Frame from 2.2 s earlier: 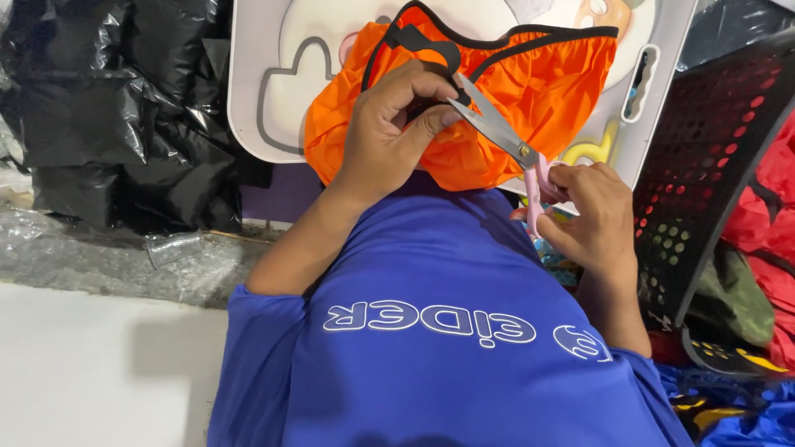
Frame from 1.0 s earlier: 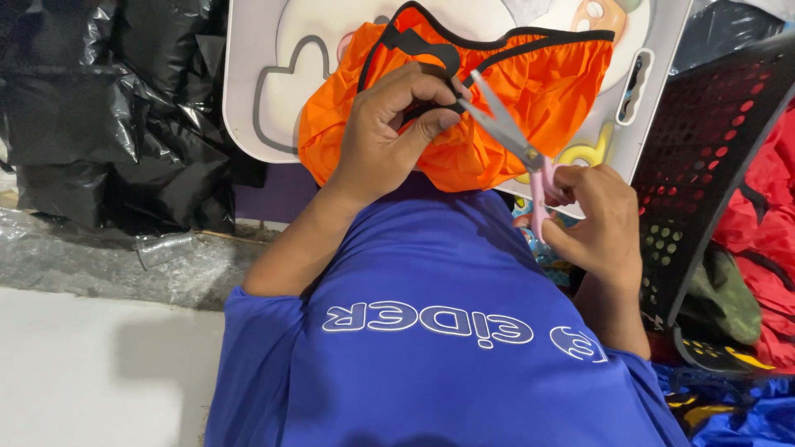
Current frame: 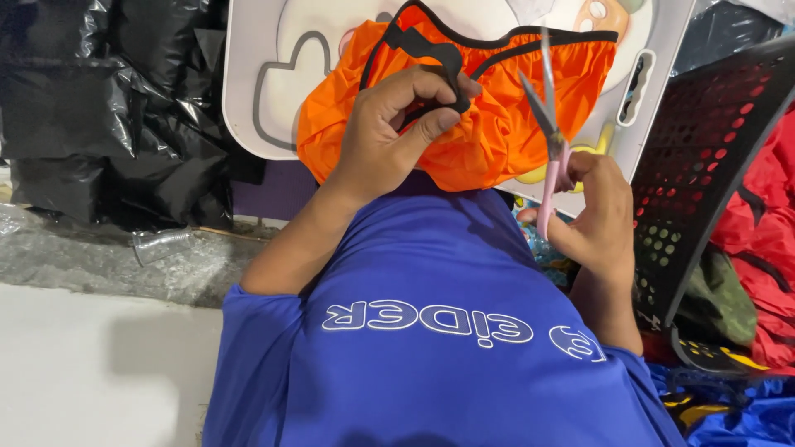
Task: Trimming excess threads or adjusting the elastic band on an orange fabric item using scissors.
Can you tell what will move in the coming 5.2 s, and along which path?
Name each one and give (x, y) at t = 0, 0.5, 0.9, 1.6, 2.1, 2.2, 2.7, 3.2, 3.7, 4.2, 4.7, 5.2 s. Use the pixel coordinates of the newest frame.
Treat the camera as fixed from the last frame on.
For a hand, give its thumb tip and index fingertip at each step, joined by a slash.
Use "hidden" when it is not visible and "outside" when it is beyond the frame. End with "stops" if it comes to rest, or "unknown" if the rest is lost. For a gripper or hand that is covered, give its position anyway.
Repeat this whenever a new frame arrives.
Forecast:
orange fabric cover with black elastic trim: (475, 99) (479, 100) (473, 104) (464, 111) (468, 116) (468, 116) (468, 117) (471, 110) (473, 103) (464, 101) stops
pink-handled scissors: (555, 144) (641, 82) (586, 55) (557, 118) (543, 158) (537, 159) (561, 152) (560, 77) (543, 111) (558, 76) (542, 66) (536, 72)
left hand: (459, 113)/(455, 111) (457, 125)/(455, 124) (460, 131)/(474, 112) (431, 95)/(454, 89) (443, 106)/(465, 94) (444, 109)/(466, 100) (450, 117)/(462, 107) (469, 136)/(469, 126) (486, 133)/(482, 110) (426, 100)/(452, 126) (468, 118)/(444, 105) (467, 119)/(470, 85)
right hand: (516, 212)/(563, 175) (536, 149)/(585, 111) (498, 130)/(533, 108) (514, 186)/(553, 148) (526, 196)/(566, 188) (524, 193)/(564, 189) (546, 184)/(567, 183) (491, 146)/(536, 114) (493, 128)/(537, 124) (484, 144)/(527, 119) (468, 125)/(510, 111) (470, 130)/(505, 118)

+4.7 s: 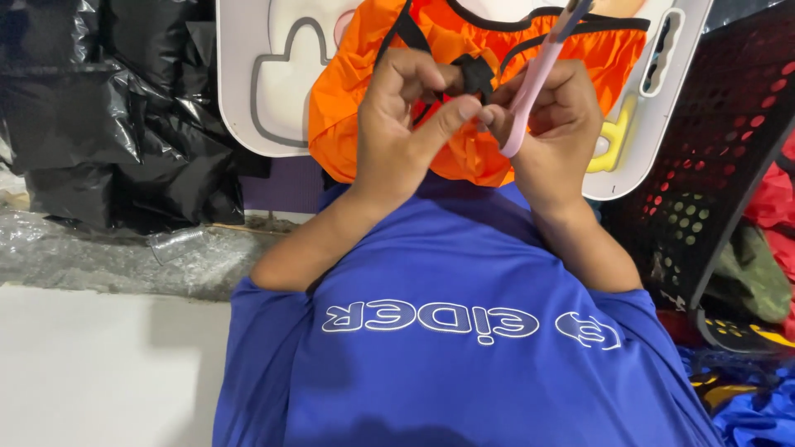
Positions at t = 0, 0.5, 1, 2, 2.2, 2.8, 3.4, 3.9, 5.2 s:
pink-handled scissors: (556, 37) (550, 43) (589, 36) (567, 98) (555, 119) (535, 132) (527, 132) (529, 134) (521, 131)
left hand: (475, 104)/(448, 91) (474, 103)/(475, 64) (481, 110)/(482, 87) (469, 109)/(452, 85) (465, 106)/(448, 86) (456, 100)/(453, 82) (451, 106)/(452, 92) (450, 108)/(455, 95) (451, 113)/(452, 97)
right hand: (475, 108)/(521, 90) (478, 113)/(516, 97) (500, 106)/(545, 88) (516, 164)/(554, 128) (518, 187)/(560, 157) (540, 175)/(570, 163) (520, 182)/(568, 167) (530, 178)/(572, 165) (513, 183)/(562, 162)

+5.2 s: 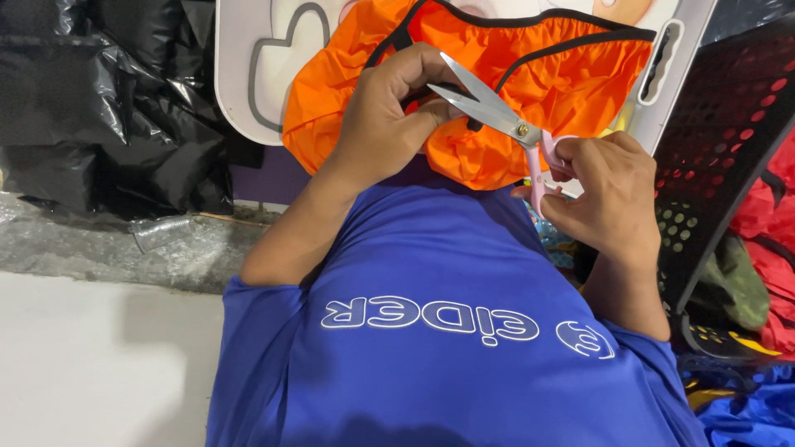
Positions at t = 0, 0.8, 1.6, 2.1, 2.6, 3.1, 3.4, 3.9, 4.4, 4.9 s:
left hand: (459, 108)/(462, 91) (466, 105)/(462, 92) (461, 101)/(456, 86) (459, 102)/(453, 87) (455, 106)/(462, 88) (457, 105)/(453, 89) (460, 106)/(456, 90) (459, 109)/(457, 93) (448, 98)/(445, 80) (453, 97)/(448, 76)
right hand: (514, 183)/(563, 165) (519, 177)/(569, 172) (518, 171)/(561, 164) (518, 192)/(566, 160) (502, 190)/(551, 162) (516, 175)/(558, 162) (507, 194)/(557, 157) (542, 166)/(559, 160) (495, 206)/(535, 164) (502, 180)/(534, 173)

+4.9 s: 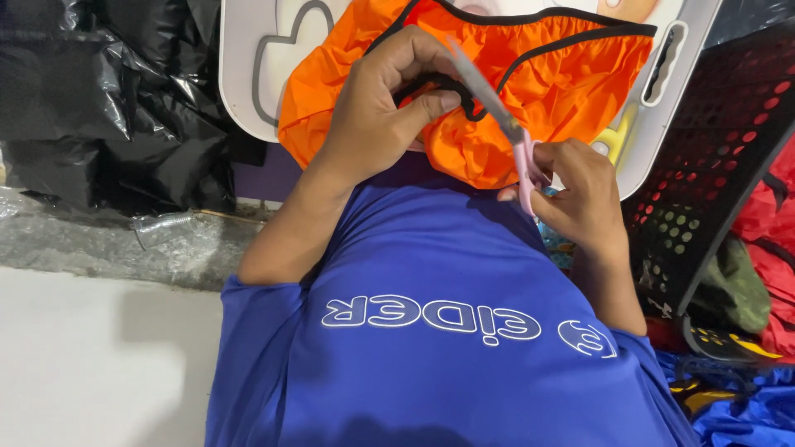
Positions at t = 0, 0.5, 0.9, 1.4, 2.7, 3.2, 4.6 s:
orange fabric cover with black elastic trim: (478, 84) (481, 85) (480, 84) (477, 87) (463, 68) (446, 57) (453, 79)
pink-handled scissors: (514, 132) (519, 131) (510, 129) (526, 129) (646, 100) (639, 93) (649, 96)
left hand: (458, 96)/(454, 76) (459, 95)/(453, 78) (458, 97)/(449, 80) (461, 97)/(453, 77) (386, 31)/(405, 9) (381, 12)/(397, 15) (445, 102)/(424, 117)
right hand: (505, 180)/(537, 174) (501, 208)/(541, 165) (501, 177)/(539, 170) (501, 191)/(539, 164) (637, 136)/(645, 155) (613, 158)/(638, 150) (460, 118)/(458, 112)

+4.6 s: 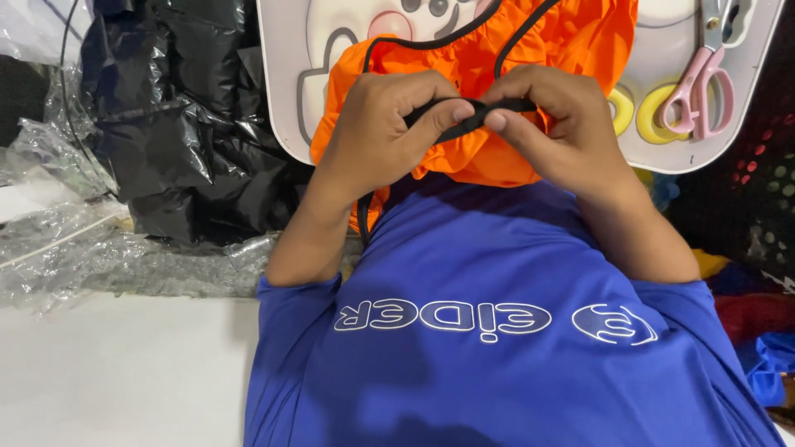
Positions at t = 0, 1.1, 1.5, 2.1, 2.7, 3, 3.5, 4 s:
orange fabric cover with black elastic trim: (478, 77) (506, 75) (497, 84) (501, 91) (491, 80) (502, 69) (499, 75) (510, 72)
left hand: (470, 104)/(453, 121) (464, 120)/(442, 129) (401, 124)/(416, 146) (413, 129)/(408, 153) (448, 128)/(439, 143) (473, 133)/(466, 134) (403, 124)/(402, 140) (402, 123)/(395, 118)
right hand: (492, 113)/(490, 106) (520, 100)/(525, 114) (543, 117)/(547, 139) (551, 102)/(541, 101) (530, 87)/(520, 77) (471, 132)/(479, 115) (538, 108)/(536, 125) (536, 107)/(537, 108)

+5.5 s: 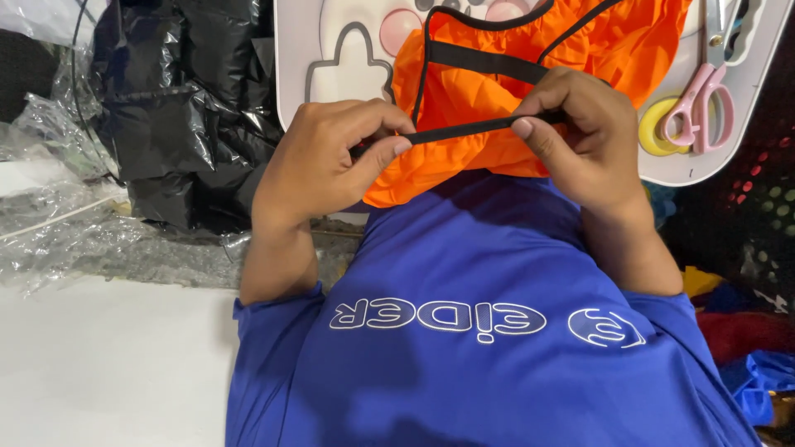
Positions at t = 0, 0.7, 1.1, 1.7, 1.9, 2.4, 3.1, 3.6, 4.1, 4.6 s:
orange fabric cover with black elastic trim: (509, 87) (506, 88) (503, 94) (508, 95) (509, 94) (511, 91) (522, 89) (522, 89) (524, 81) (535, 76)
left hand: (405, 140)/(406, 140) (338, 135)/(360, 153) (325, 135)/(348, 157) (386, 163)/(367, 156) (401, 147)/(396, 155) (461, 143)/(459, 140) (419, 131)/(397, 147) (384, 143)/(381, 144) (441, 139)/(429, 136) (476, 119)/(476, 118)
right hand: (516, 115)/(522, 123) (578, 137)/(569, 150) (586, 146)/(571, 149) (567, 133)/(562, 138) (545, 113)/(538, 117) (481, 141)/(500, 132) (574, 108)/(585, 111) (593, 99)/(603, 97) (567, 99)/(577, 102) (518, 173)/(527, 130)

